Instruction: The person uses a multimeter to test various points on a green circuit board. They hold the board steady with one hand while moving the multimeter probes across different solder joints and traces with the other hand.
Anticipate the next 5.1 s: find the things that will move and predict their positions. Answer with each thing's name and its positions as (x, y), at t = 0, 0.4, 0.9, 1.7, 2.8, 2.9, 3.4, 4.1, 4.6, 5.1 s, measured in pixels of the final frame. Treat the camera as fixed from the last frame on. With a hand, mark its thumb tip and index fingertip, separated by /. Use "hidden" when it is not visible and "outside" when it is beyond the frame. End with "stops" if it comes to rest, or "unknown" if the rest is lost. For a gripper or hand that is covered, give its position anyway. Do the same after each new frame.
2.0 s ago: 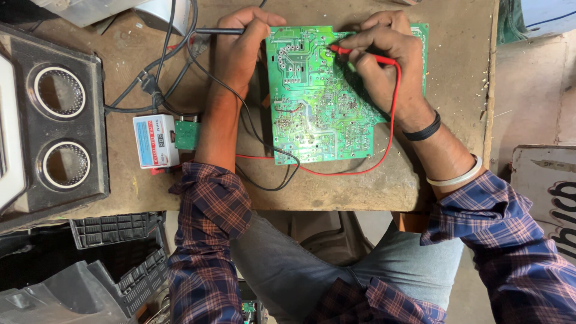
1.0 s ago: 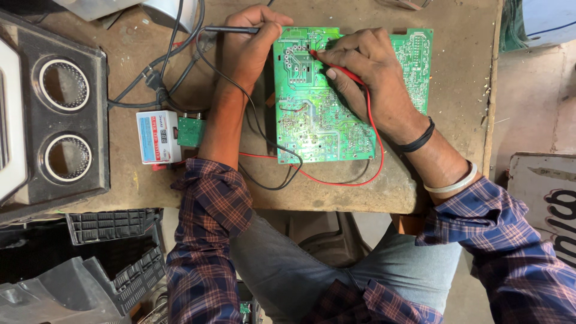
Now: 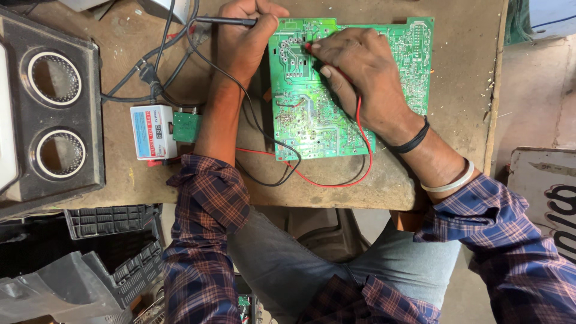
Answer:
red test probe: (331, 66) (348, 74) (344, 73) (338, 84) (339, 89) (346, 73) (344, 68) (349, 66) (348, 65) (371, 52)
right hand: (322, 70)/(315, 54) (334, 76)/(325, 65) (329, 76)/(322, 64) (323, 84)/(316, 75) (325, 85)/(321, 79) (332, 70)/(330, 64) (325, 65)/(325, 57) (330, 64)/(329, 59) (330, 65)/(328, 60) (354, 48)/(351, 45)

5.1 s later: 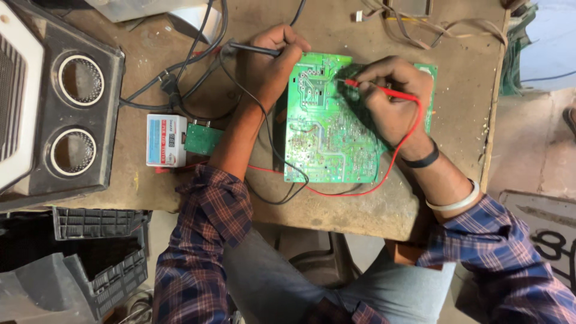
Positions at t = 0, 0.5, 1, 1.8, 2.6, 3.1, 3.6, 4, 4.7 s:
red test probe: (382, 91) (393, 86) (393, 84) (388, 83) (388, 83) (388, 82) (389, 80) stops
left hand: (295, 47)/(302, 51) (293, 44)/(300, 49) (286, 41)/(291, 46) stops
right hand: (367, 86)/(364, 83) (383, 77)/(381, 75) (380, 79)/(374, 76) (376, 78)/(371, 76) (377, 78)/(372, 76) (377, 77)/(372, 75) (378, 77)/(372, 74) (377, 77)/(372, 74) (382, 71)/(374, 69)

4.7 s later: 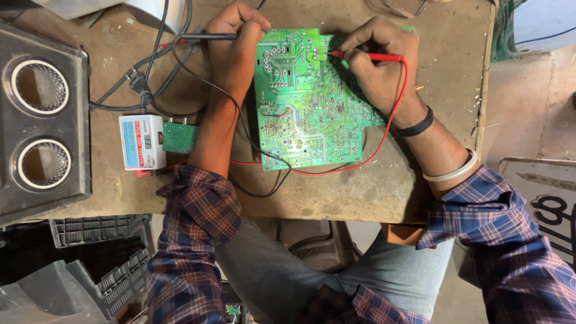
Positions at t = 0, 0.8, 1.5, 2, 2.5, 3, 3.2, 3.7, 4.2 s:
red test probe: (367, 57) (370, 59) (370, 61) (360, 74) (379, 67) (384, 69) (380, 71) (382, 70) (396, 59)
right hand: (359, 52)/(350, 50) (362, 52)/(353, 52) (360, 55)/(351, 55) (348, 70)/(341, 69) (363, 60)/(359, 67) (370, 66)/(366, 72) (368, 69)/(365, 75) (371, 66)/(369, 71) (387, 47)/(375, 55)

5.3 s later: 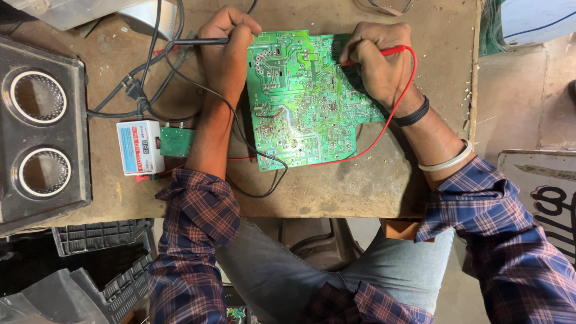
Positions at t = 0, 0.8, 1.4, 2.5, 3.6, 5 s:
red test probe: (375, 55) (385, 47) (378, 43) (375, 44) (378, 45) (389, 35)
right hand: (362, 49)/(349, 57) (372, 38)/(360, 49) (370, 27)/(352, 38) (368, 30)/(350, 37) (370, 29)/(355, 41) (384, 19)/(368, 34)

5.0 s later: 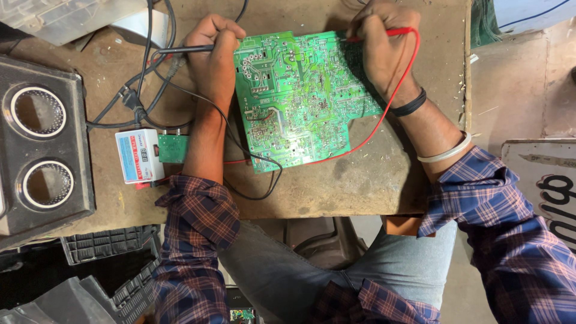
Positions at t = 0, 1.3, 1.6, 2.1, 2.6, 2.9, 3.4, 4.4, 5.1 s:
red test probe: (379, 34) (377, 34) (375, 34) (381, 34) (379, 35) (370, 43) (349, 52) (342, 52) (340, 51)
right hand: (372, 19)/(358, 34) (369, 21)/(350, 28) (366, 20)/(350, 29) (368, 22)/(359, 40) (367, 25)/(356, 42) (363, 32)/(344, 37) (331, 44)/(326, 41) (325, 47)/(326, 47) (321, 49)/(322, 44)

